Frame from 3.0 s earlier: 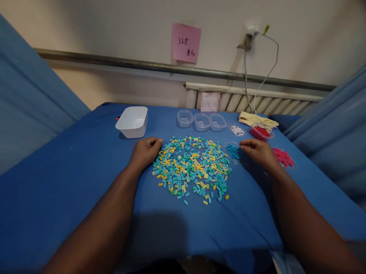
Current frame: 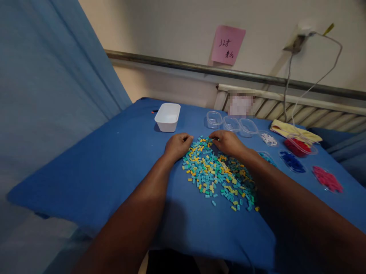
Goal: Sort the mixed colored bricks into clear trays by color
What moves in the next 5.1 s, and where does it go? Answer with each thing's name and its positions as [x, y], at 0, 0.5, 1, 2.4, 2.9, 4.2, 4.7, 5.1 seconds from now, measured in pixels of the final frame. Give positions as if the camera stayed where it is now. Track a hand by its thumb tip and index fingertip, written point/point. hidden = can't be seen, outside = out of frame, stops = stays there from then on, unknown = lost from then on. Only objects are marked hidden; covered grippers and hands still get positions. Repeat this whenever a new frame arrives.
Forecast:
small teal-blue brick: hidden hidden hidden hidden hidden [200, 146] [267, 150] [270, 156]
right hand: [214, 141]/[209, 139] [217, 140]/[210, 137] [214, 139]/[205, 139] [279, 152]/[275, 152] [240, 151]/[236, 149] [205, 148]/[201, 149] [269, 153]/[266, 150] [272, 157]/[269, 155]

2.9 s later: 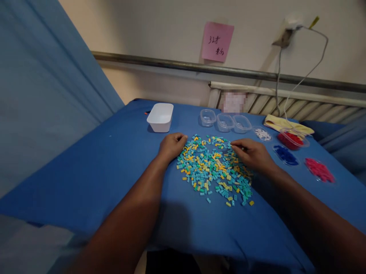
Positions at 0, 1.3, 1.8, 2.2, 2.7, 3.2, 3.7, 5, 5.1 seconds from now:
small teal-blue brick: hidden [195, 145] [260, 145] [264, 151] hidden hidden hidden hidden hidden
right hand: [233, 148]/[230, 146] [200, 147]/[196, 148] [262, 148]/[259, 146] [266, 152]/[263, 151] [265, 156]/[263, 154] [226, 150]/[223, 150] [218, 153]/[212, 150] [212, 154]/[208, 156] [217, 153]/[213, 155]

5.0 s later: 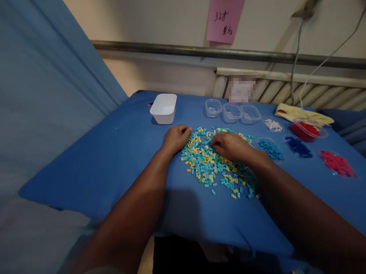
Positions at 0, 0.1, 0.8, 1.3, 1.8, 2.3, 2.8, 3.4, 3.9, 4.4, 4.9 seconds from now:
small teal-blue brick: [210, 145] [216, 144] [209, 146] [217, 138] [273, 137] hidden hidden hidden hidden hidden hidden
right hand: [216, 146]/[211, 148] [222, 145]/[217, 147] [213, 147]/[207, 148] [217, 140]/[216, 141] [276, 138]/[274, 140] [275, 141]/[270, 139] [235, 154]/[228, 154] [221, 147]/[215, 148] [217, 148]/[210, 148] [222, 144]/[215, 144] [218, 154]/[212, 155]

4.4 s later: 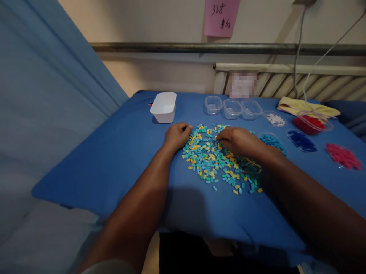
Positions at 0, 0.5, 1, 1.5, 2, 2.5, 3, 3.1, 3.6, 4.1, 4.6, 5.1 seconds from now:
small teal-blue brick: [216, 140] [213, 147] [231, 138] [267, 128] hidden hidden hidden hidden hidden hidden hidden hidden
small teal-blue brick: hidden hidden hidden hidden hidden hidden hidden hidden [204, 151] [208, 141] [205, 144] [202, 143]
right hand: [223, 141]/[216, 141] [219, 150]/[213, 152] [240, 139]/[230, 140] [272, 130]/[268, 131] [205, 149]/[200, 151] [219, 143]/[215, 145] [210, 146]/[206, 148] [210, 146]/[207, 148] [209, 152]/[206, 155] [209, 143]/[207, 143] [211, 145]/[207, 146] [209, 145]/[204, 145]

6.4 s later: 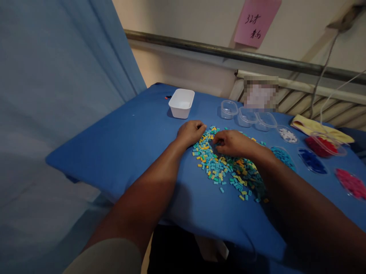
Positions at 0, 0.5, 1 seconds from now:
small teal-blue brick: [213, 145] [288, 151] hidden
right hand: [219, 148]/[213, 145] [290, 154]/[287, 149] [287, 154]/[278, 150]

